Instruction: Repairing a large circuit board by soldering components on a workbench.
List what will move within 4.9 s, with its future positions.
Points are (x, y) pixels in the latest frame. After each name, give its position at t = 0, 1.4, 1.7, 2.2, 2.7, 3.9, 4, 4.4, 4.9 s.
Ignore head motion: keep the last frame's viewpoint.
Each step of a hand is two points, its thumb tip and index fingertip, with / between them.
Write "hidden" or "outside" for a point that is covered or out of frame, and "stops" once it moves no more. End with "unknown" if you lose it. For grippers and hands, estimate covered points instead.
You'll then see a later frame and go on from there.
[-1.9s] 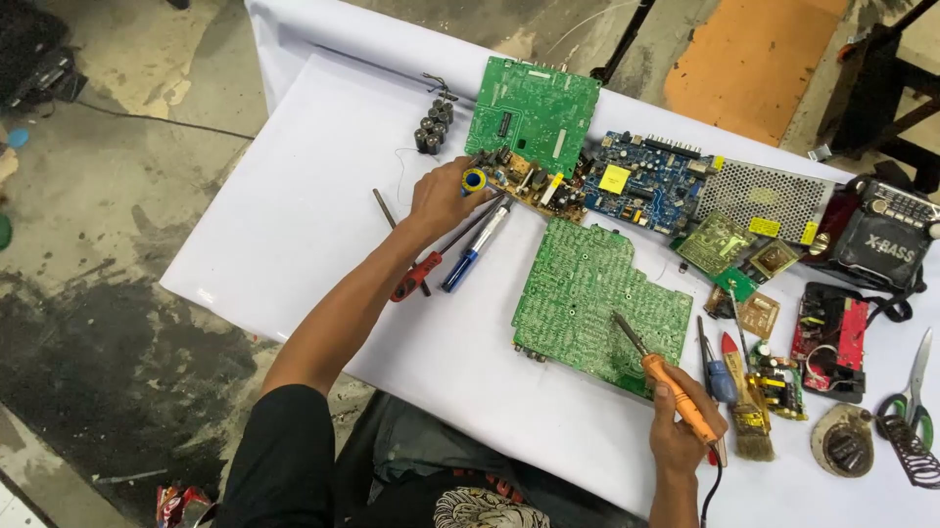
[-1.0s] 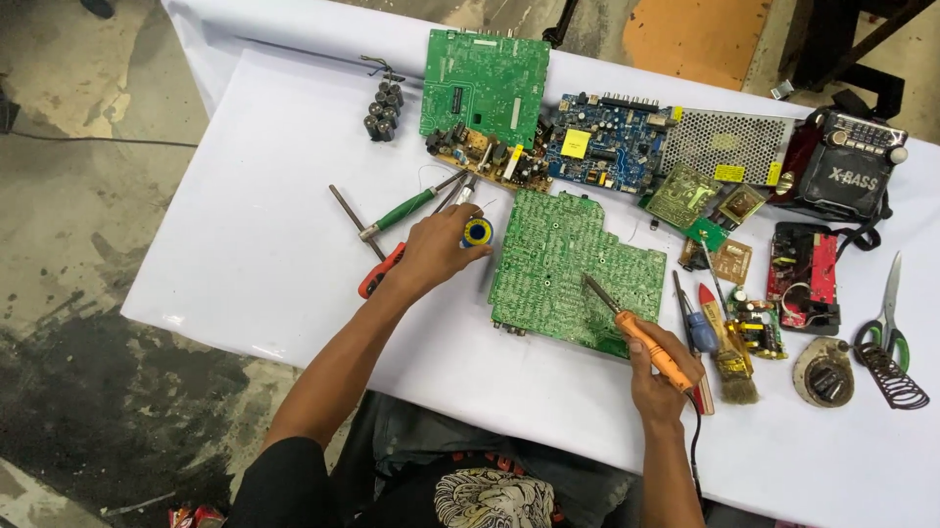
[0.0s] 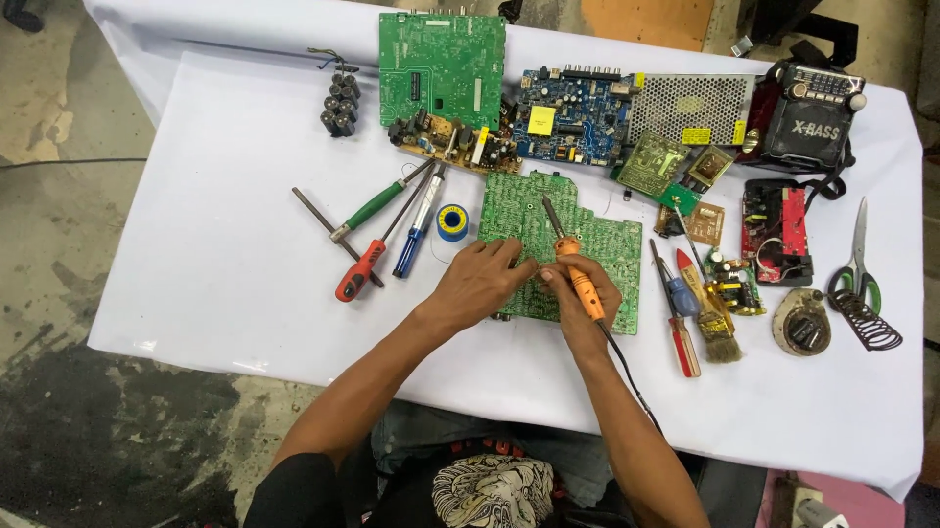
orange soldering iron: (574, 264) (582, 275) (619, 267) (614, 266) (619, 278) (623, 261) (623, 264) (614, 271) (578, 283)
left hand: (521, 267)/(527, 265) (532, 240)/(537, 234) (532, 236)/(536, 230) (523, 230)/(530, 226) (523, 230)/(525, 225) (531, 239)/(530, 238) (532, 241)/(528, 238) (534, 243)/(538, 239) (541, 251)/(548, 247)
right hand: (545, 270)/(556, 258) (542, 318)/(565, 267) (602, 277)/(599, 254) (604, 263)/(610, 248) (612, 274)/(611, 259) (627, 256)/(618, 252) (625, 257)/(622, 255) (593, 260)/(606, 237) (553, 254)/(555, 251)

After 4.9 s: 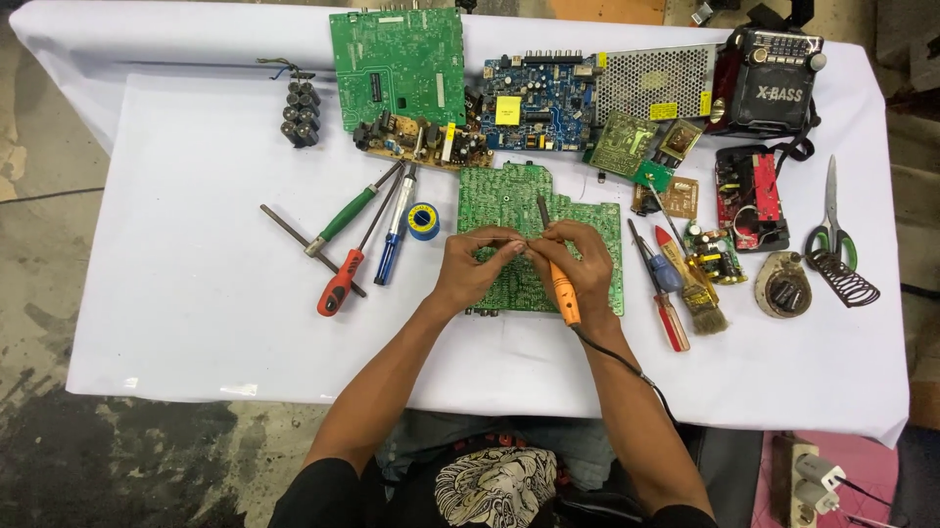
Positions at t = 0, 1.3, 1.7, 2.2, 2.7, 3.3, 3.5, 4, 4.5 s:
orange soldering iron: (558, 271) (563, 270) (561, 273) (558, 274) (558, 275) (589, 255) (586, 265) (583, 274) (583, 278)
left hand: (518, 243)/(525, 238) (513, 231)/(521, 235) (516, 237)/(520, 231) (512, 232)/(515, 232) (509, 232)/(519, 232) (508, 231)/(511, 232) (502, 227)/(506, 223) stops
right hand: (531, 244)/(532, 242) (535, 246)/(534, 250) (535, 244)/(533, 250) (532, 244)/(533, 250) (536, 244)/(533, 248) (571, 251)/(578, 212) (573, 265)/(571, 229) (558, 262)/(566, 251) (563, 264)/(570, 254)

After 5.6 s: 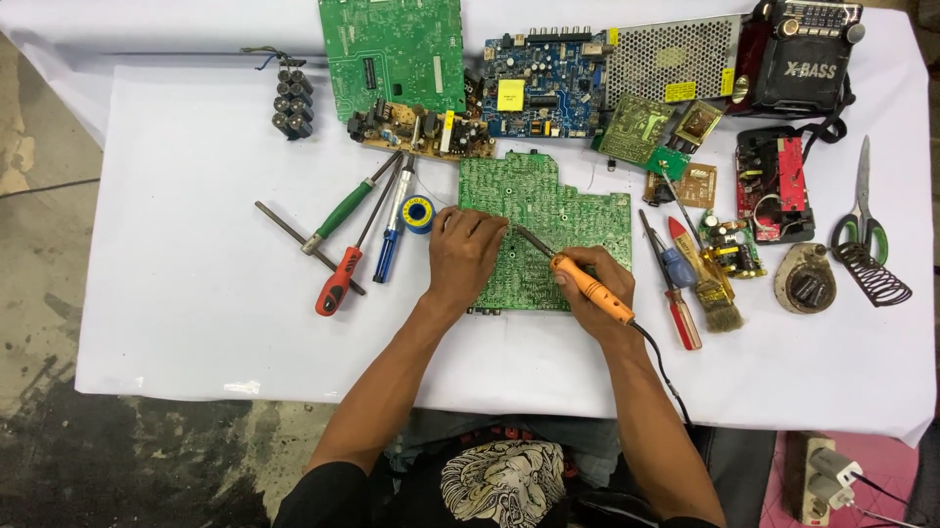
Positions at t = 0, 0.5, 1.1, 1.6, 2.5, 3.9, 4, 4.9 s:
orange soldering iron: (580, 279) (567, 287) (580, 279) (584, 276) (578, 279) (584, 280) (583, 275) (615, 262)
right hand: (559, 267)/(566, 253) (544, 277)/(548, 260) (556, 268)/(562, 251) (564, 262)/(568, 248) (557, 267)/(564, 250) (563, 263)/(566, 250) (564, 262)/(567, 250) (595, 238)/(595, 235)

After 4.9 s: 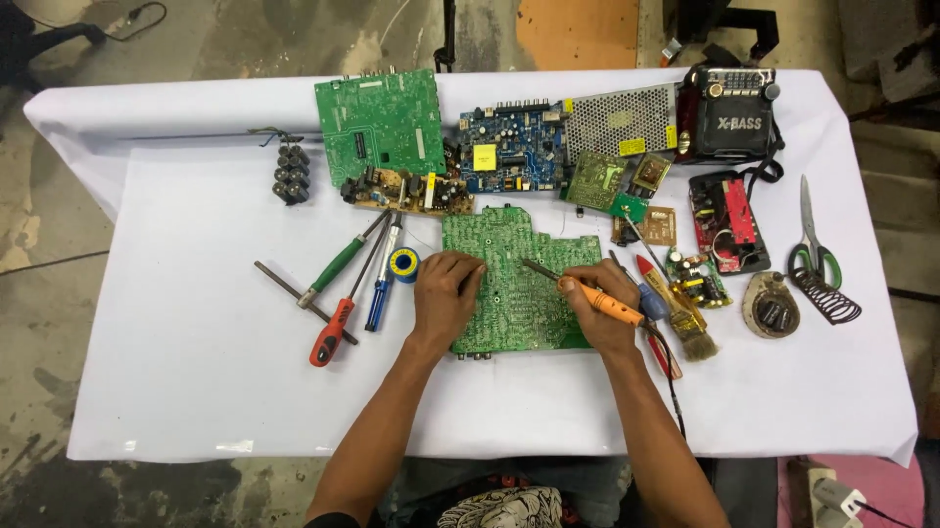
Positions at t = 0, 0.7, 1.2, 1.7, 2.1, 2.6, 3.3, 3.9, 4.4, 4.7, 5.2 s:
orange soldering iron: (587, 296) (586, 288) (595, 288) (591, 294) (592, 292) (587, 292) (575, 305) (573, 308) (569, 310) (572, 310) (563, 316)
left hand: (483, 268)/(482, 265) (482, 265)/(482, 265) (482, 261)/(482, 260) (499, 274)/(498, 274) (495, 273)/(496, 271) (492, 270)/(495, 267) (491, 276)/(492, 274) stops
right hand: (567, 275)/(567, 273) (562, 280)/(560, 267) (575, 281)/(573, 275) (573, 285)/(573, 277) (576, 282)/(576, 275) (566, 284)/(571, 272) (554, 298)/(560, 286) (552, 298)/(557, 288) (547, 300)/(553, 289) (550, 300)/(557, 287) (539, 306)/(547, 294)

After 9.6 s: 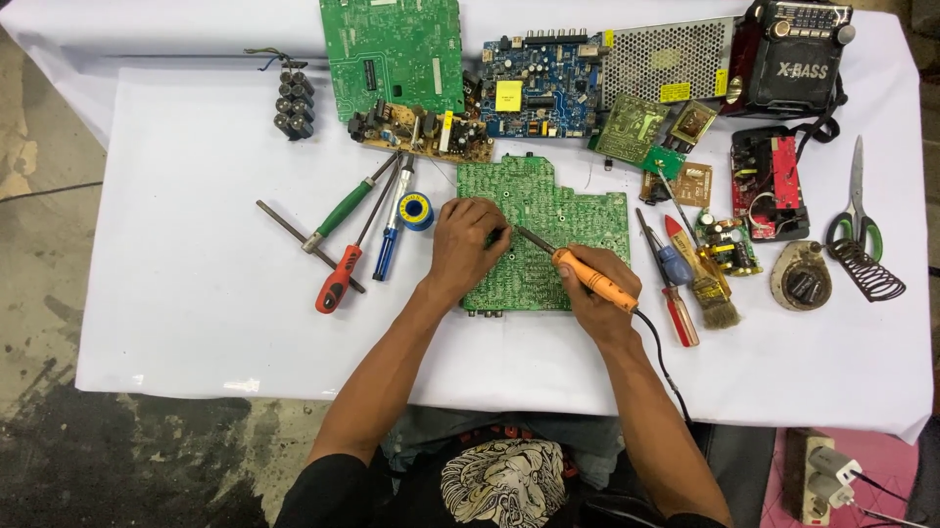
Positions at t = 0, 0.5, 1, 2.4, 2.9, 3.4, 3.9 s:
orange soldering iron: (585, 273) (587, 271) (586, 272) (580, 277) (571, 284) (598, 240) (568, 211)
left hand: (508, 228)/(503, 230) (508, 228)/(503, 230) (507, 228)/(504, 230) (507, 227)/(503, 229) (504, 223)/(502, 223) (492, 213)/(493, 211) (485, 209)/(491, 203)
right hand: (561, 262)/(569, 248) (565, 261)/(572, 248) (563, 262)/(571, 248) (554, 265)/(565, 252) (548, 273)/(556, 261) (579, 229)/(584, 214) (550, 208)/(560, 173)

